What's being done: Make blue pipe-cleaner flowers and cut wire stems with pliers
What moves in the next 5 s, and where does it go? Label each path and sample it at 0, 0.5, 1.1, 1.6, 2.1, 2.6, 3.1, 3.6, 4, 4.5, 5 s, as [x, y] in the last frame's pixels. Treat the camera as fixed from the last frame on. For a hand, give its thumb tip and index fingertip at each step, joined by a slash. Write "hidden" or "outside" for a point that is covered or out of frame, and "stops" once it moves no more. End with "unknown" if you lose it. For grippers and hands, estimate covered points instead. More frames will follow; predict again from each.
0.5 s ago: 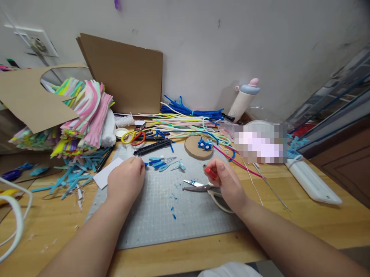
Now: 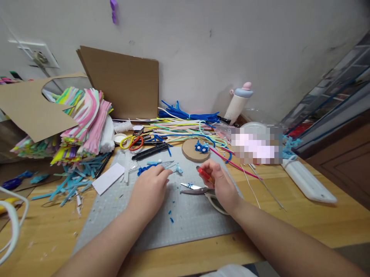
red lighter: [203, 174] [201, 173] [191, 187] [191, 189] [190, 189] [190, 192] [191, 194] [191, 193] [202, 178] [211, 167] [224, 155]
small light-blue pipe-cleaner flower: [179, 169] [178, 166] [173, 176] [176, 177] [176, 177] [175, 176] [174, 175] [173, 174] [168, 171] [179, 158] [177, 156]
left hand: [166, 178]/[171, 174] [174, 168]/[174, 171] [170, 177]/[167, 180] [173, 180]/[169, 183] [173, 181]/[170, 184] [171, 180]/[168, 183] [170, 179]/[166, 181] [169, 178]/[166, 181] [165, 175]/[162, 179] [178, 157]/[175, 159] [177, 136]/[174, 138]
right hand: [214, 162]/[201, 173] [201, 166]/[197, 173] [183, 189]/[190, 193] [184, 191]/[189, 196] [184, 192]/[189, 197] [184, 197]/[189, 201] [184, 200]/[189, 202] [183, 198]/[188, 201] [211, 168]/[197, 180] [221, 155]/[204, 168] [236, 143]/[218, 156]

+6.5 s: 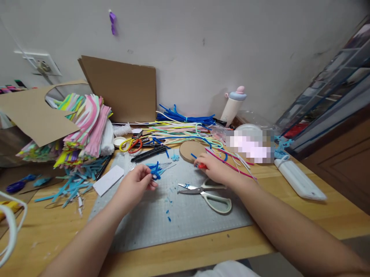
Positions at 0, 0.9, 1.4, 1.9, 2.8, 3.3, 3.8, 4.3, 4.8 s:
red lighter: [202, 165] [194, 183] [190, 179] [189, 180] [193, 175] [195, 173] [197, 173] [198, 172] [195, 173]
blue pipe-cleaner flower with white bead: [155, 173] [166, 191] [170, 196] [168, 194] [166, 194] [167, 191] [169, 190] [170, 188] [165, 185]
blue pipe-cleaner flower with white bead: [197, 162] [197, 173] stops
left hand: [157, 173]/[152, 174] [168, 191]/[169, 189] [171, 197]/[170, 193] [170, 195]/[170, 193] [168, 197]/[169, 193] [166, 192]/[166, 190] [168, 196]/[168, 195] [169, 195]/[168, 194] [166, 189]/[163, 193]
right hand: [201, 166]/[194, 168] [177, 183]/[176, 184] [172, 187]/[175, 189] [172, 189]/[174, 190] [178, 181]/[180, 184] [180, 177]/[181, 182] [180, 176]/[182, 181] [181, 175]/[183, 179] [184, 172]/[183, 174]

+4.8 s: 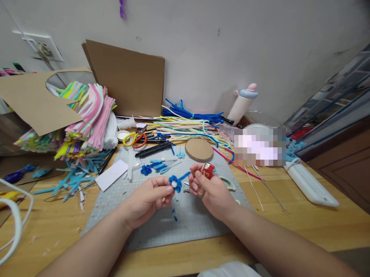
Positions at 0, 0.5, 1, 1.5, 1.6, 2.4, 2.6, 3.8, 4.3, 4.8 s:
red lighter: [208, 172] [193, 178] [192, 178] [195, 183] [195, 183] [197, 185] [197, 185] [196, 184] [194, 183] [192, 184]
right hand: [197, 170]/[193, 172] [191, 174]/[193, 187] [190, 175]/[190, 185] [193, 174]/[193, 187] [194, 175]/[192, 187] [194, 173]/[191, 182] [193, 176]/[192, 183] [192, 175]/[190, 182] [191, 178]/[190, 184] [190, 180]/[189, 186]

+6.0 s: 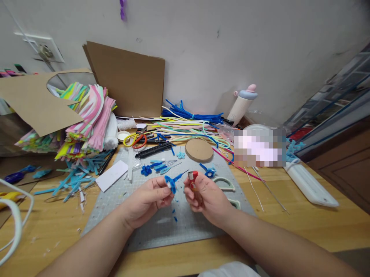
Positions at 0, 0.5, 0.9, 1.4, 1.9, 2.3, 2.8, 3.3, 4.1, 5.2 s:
red lighter: [193, 180] [195, 194] [195, 193] [195, 195] [196, 194] [197, 195] [196, 195] [196, 196] stops
blue pipe-cleaner flower with white bead: [171, 184] [178, 191] [178, 190] [178, 192] [178, 192] [179, 193] [181, 194] stops
left hand: [173, 190]/[172, 194] [180, 197]/[179, 199] [179, 196]/[179, 200] [180, 198]/[180, 201] [179, 197]/[179, 200] [180, 199]/[181, 201] [181, 199]/[182, 200] [181, 200]/[184, 201] [183, 200]/[183, 201] [181, 201]/[181, 201]
right hand: [195, 174]/[187, 184] [188, 178]/[195, 206] [188, 177]/[197, 206] [187, 179]/[198, 207] [189, 180]/[201, 208] [188, 181]/[200, 207] [187, 183]/[198, 206] [186, 184]/[199, 208] [185, 183]/[196, 209] [186, 178]/[196, 210]

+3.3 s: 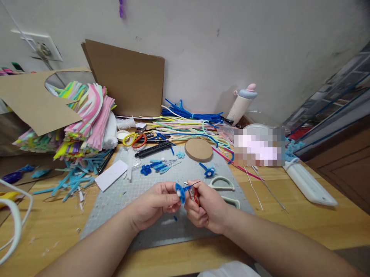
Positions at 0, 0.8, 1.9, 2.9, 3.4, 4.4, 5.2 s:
red lighter: [195, 195] [194, 197] [194, 198] [226, 236] [203, 181] [253, 158] [220, 165]
blue pipe-cleaner flower with white bead: [180, 193] [181, 194] [181, 194] [157, 173] [159, 171] [171, 188] [179, 189]
left hand: [181, 200]/[184, 201] [182, 200]/[183, 200] [181, 200]/[181, 200] [161, 178]/[163, 180] [163, 177]/[164, 180] [173, 191]/[170, 185] [169, 190]/[175, 190]
right hand: [186, 183]/[199, 207] [185, 182]/[196, 208] [186, 178]/[195, 209] [234, 226]/[210, 248] [202, 172]/[200, 189] [248, 157]/[236, 158] [224, 166]/[223, 161]

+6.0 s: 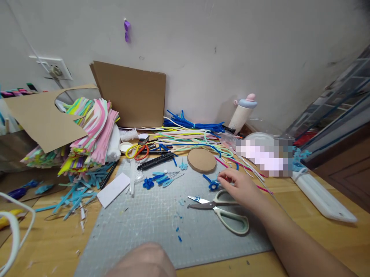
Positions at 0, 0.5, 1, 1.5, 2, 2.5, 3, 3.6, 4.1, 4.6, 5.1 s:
blue pipe-cleaner flower with white bead: [192, 213] [189, 183] [201, 161] stops
blue pipe-cleaner flower with white bead: [213, 185] [214, 185] [215, 188] [216, 185] [198, 196] [168, 191] [159, 187] [168, 200] [169, 203] [169, 203] [170, 194]
white-handled scissors: [213, 205] [213, 205] [213, 205] [213, 205] [213, 205] [214, 207] [207, 194] [203, 203] [202, 207] [203, 211] [204, 208]
right hand: [218, 178]/[218, 182] [218, 185]/[218, 183] [214, 188]/[213, 188] [218, 184]/[217, 184] [212, 198]/[213, 195] [231, 216]/[225, 211] [210, 215]/[211, 203] [207, 218]/[212, 208] [205, 225]/[212, 212] [206, 229]/[216, 218] [206, 225]/[217, 217]

